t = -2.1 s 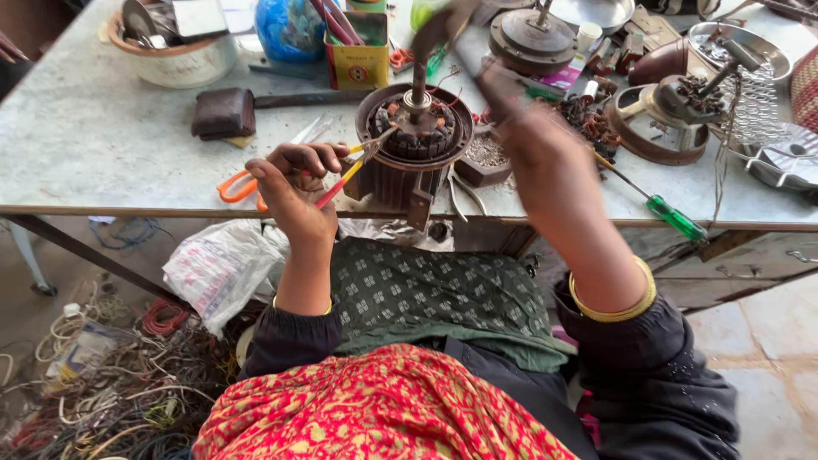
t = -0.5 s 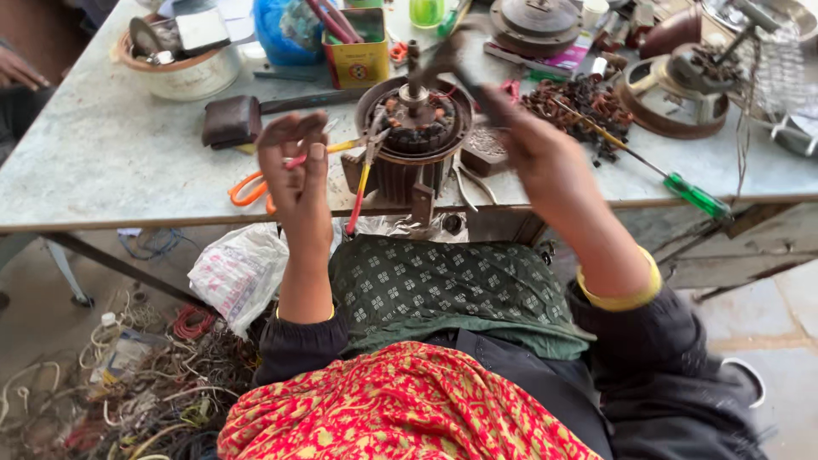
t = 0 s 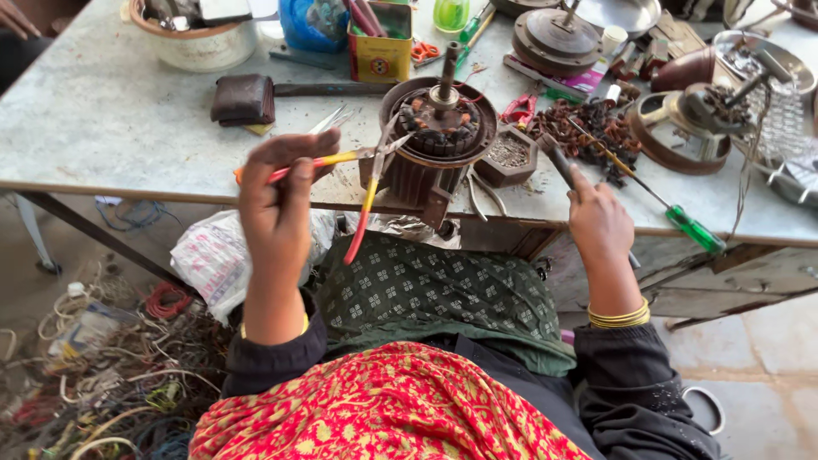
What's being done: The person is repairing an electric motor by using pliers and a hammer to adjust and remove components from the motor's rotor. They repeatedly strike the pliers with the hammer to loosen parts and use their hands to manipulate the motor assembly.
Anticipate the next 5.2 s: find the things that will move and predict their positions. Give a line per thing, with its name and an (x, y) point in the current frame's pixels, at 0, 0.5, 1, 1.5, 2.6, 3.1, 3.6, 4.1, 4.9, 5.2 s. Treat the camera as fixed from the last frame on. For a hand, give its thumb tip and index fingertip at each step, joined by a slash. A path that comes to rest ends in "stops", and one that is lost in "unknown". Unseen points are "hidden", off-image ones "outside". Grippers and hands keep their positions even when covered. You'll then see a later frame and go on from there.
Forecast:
claw hammer with dark handle: (575, 181) (591, 187) (607, 215) stops
pliers with red and yellow handles: (366, 166) (280, 163) (285, 149) (530, 286) (582, 306) (585, 344) (536, 325) (560, 292) (596, 170) (601, 162)
left hand: (306, 160)/(308, 143) (222, 160)/(219, 150) (218, 170)/(227, 169) (479, 298)/(497, 299) (495, 320)/(487, 258) (472, 301)/(461, 253) (391, 214)/(357, 163) (376, 166)/(356, 142) (383, 173)/(372, 144) (383, 177)/(371, 152)
right hand: (571, 195)/(576, 166) (579, 194)/(590, 166) (568, 207)/(578, 187) (516, 312)/(486, 239) (605, 325)/(553, 331) (592, 388)/(552, 381) (522, 375)/(487, 336) (526, 309)/(520, 281) (576, 170)/(598, 157) (556, 198)/(566, 180)

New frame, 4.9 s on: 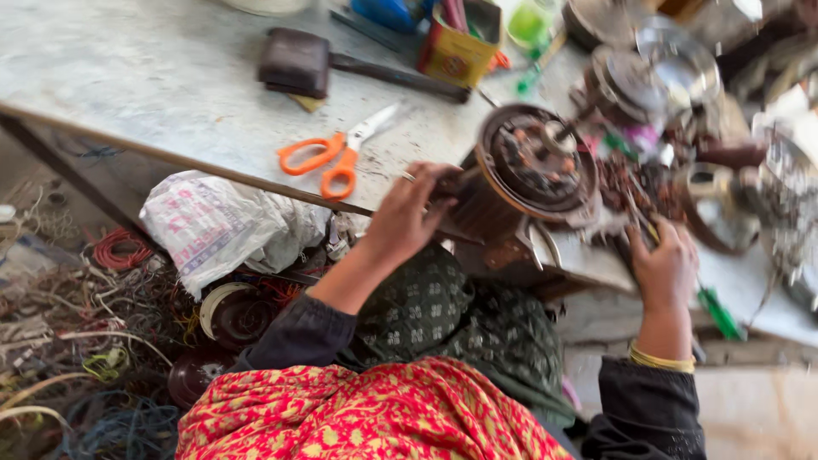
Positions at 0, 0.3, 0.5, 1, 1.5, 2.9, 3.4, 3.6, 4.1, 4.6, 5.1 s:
pliers with red and yellow handles: (644, 227) (662, 224) stops
brown electric motor with rotor shaft: (521, 179) (515, 168) (475, 157) (479, 148) (494, 153) (470, 145) (495, 147) (493, 147) (487, 149) (499, 152) (524, 160)
left hand: (454, 198)/(453, 165) (444, 198)/(442, 170) (412, 200)/(402, 169) (418, 202)/(401, 175) (439, 221)/(423, 192) (409, 206)/(406, 180) (455, 211)/(435, 166) (454, 203)/(438, 168) (442, 199)/(433, 159) (449, 188)/(446, 151) (472, 198)/(468, 157)
right hand: (630, 226)/(654, 217) (615, 257)/(631, 242) (613, 262)/(627, 249) (549, 260)/(563, 234) (548, 262)/(558, 238) (546, 259)/(554, 235) (542, 258)/(551, 236) (544, 259)/(553, 236) (542, 261)/(565, 233) (545, 260)/(554, 240) (545, 255)/(554, 234)

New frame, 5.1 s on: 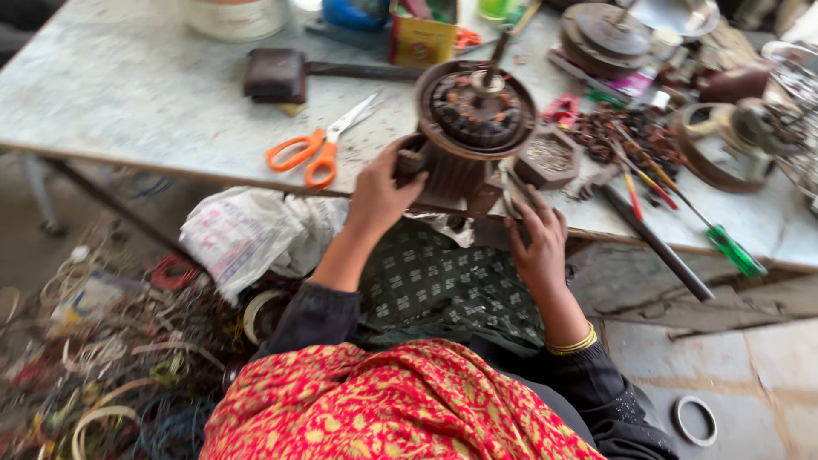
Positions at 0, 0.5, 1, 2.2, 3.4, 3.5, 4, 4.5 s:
orange-handled scissors: (325, 139) (325, 139) (325, 139) (449, 256) (494, 259) (499, 256) (514, 244) (534, 245)
left hand: (424, 173)/(413, 135) (399, 154)/(401, 135) (366, 95)/(355, 73) (446, 277)/(439, 253) (473, 260)/(482, 243) (477, 256)/(486, 243) (494, 243)/(506, 238) (421, 159)/(387, 105)
right hand: (510, 220)/(516, 198) (575, 182)/(584, 166) (568, 182)/(575, 168) (456, 292)/(444, 267) (537, 302)/(497, 269) (573, 285)/(506, 263) (569, 275)/(504, 274) (618, 256)/(526, 247)

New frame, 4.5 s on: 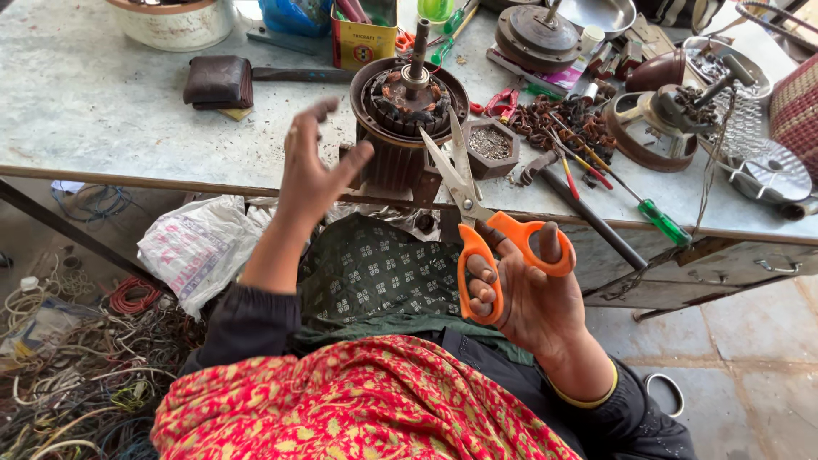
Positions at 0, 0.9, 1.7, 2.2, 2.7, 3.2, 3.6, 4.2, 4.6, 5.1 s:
orange-handled scissors: (476, 215) (467, 208) (478, 199) (491, 198) (504, 190) (468, 205) (413, 215) (299, 168) (303, 162) (284, 173)
left hand: (372, 149)/(338, 102) (399, 53)/(396, 47) (442, 60)/(418, 84) (440, 61)/(417, 88) (446, 64)/(422, 96) (434, 51)/(409, 19) (464, 281)/(462, 232) (257, 191)/(257, 167) (265, 166)/(260, 156) (230, 188)/(239, 179)
right hand: (555, 224)/(476, 225) (508, 237)/(487, 247) (523, 206)/(489, 238) (512, 220)/(503, 183) (541, 191)/(511, 181) (495, 214)/(472, 195) (434, 242)/(419, 196) (451, 142)/(476, 87) (427, 65)/(422, 59) (425, 65)/(425, 65)

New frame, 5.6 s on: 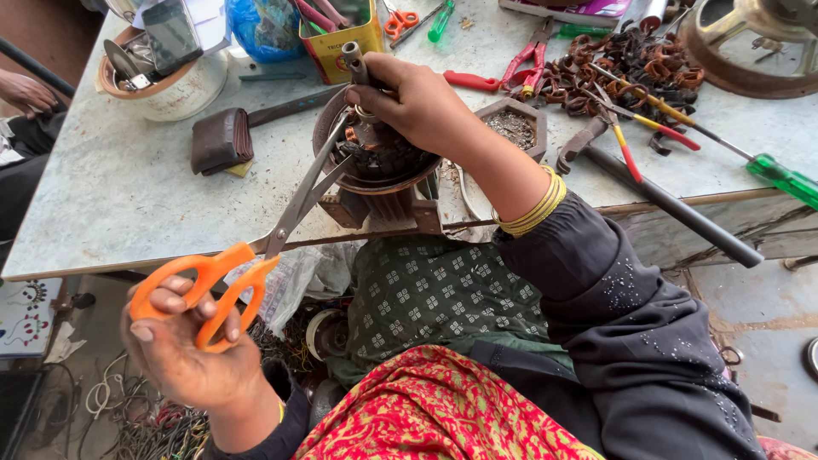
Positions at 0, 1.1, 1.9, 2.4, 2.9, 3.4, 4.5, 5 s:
orange-handled scissors: (266, 248) (270, 248) (255, 258) (251, 254) (236, 228) (235, 240) (239, 245) (230, 244)
left hand: (130, 330)/(178, 307) (118, 381)/(174, 300) (128, 392)/(70, 309) (94, 413)/(75, 365) (171, 298)/(106, 288) (170, 302)/(109, 267) (148, 309)/(121, 276) (148, 288)/(127, 273)
right hand: (351, 95)/(364, 88) (356, 77)/(360, 80) (349, 91)/(356, 81) (351, 90)/(361, 84) (347, 87)/(358, 80) (346, 83)/(367, 84) (342, 85)/(355, 77) (569, 147)/(594, 111)

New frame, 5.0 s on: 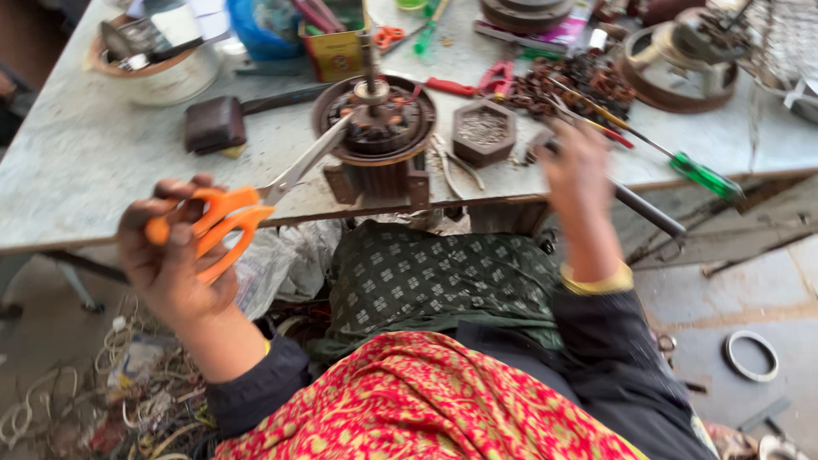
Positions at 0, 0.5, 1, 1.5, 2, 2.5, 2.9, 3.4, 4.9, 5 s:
claw hammer with dark handle: (611, 188) (561, 157) (536, 158) (459, 134) (331, 120) (410, 73) (369, 77) (438, 53) (443, 124) (366, 120)
orange-handled scissors: (263, 198) (233, 206) (235, 208) (240, 209) (243, 213) (247, 202) (252, 202) (252, 196) stops
left hand: (188, 230)/(169, 215) (91, 261)/(155, 210) (151, 235)/(148, 209) (175, 242)/(172, 223) (177, 247)/(172, 224) (177, 240)/(175, 215) (185, 240)/(183, 220) (188, 236)/(186, 214) stops
right hand: (539, 149)/(557, 121) (583, 182)/(581, 172) (553, 160)/(546, 161) (510, 172)/(509, 113) (419, 134)/(397, 81) (469, 107)/(455, 39) (449, 119)/(434, 79) (482, 67)/(476, 49) (446, 116)/(429, 94) (433, 146)/(412, 106)

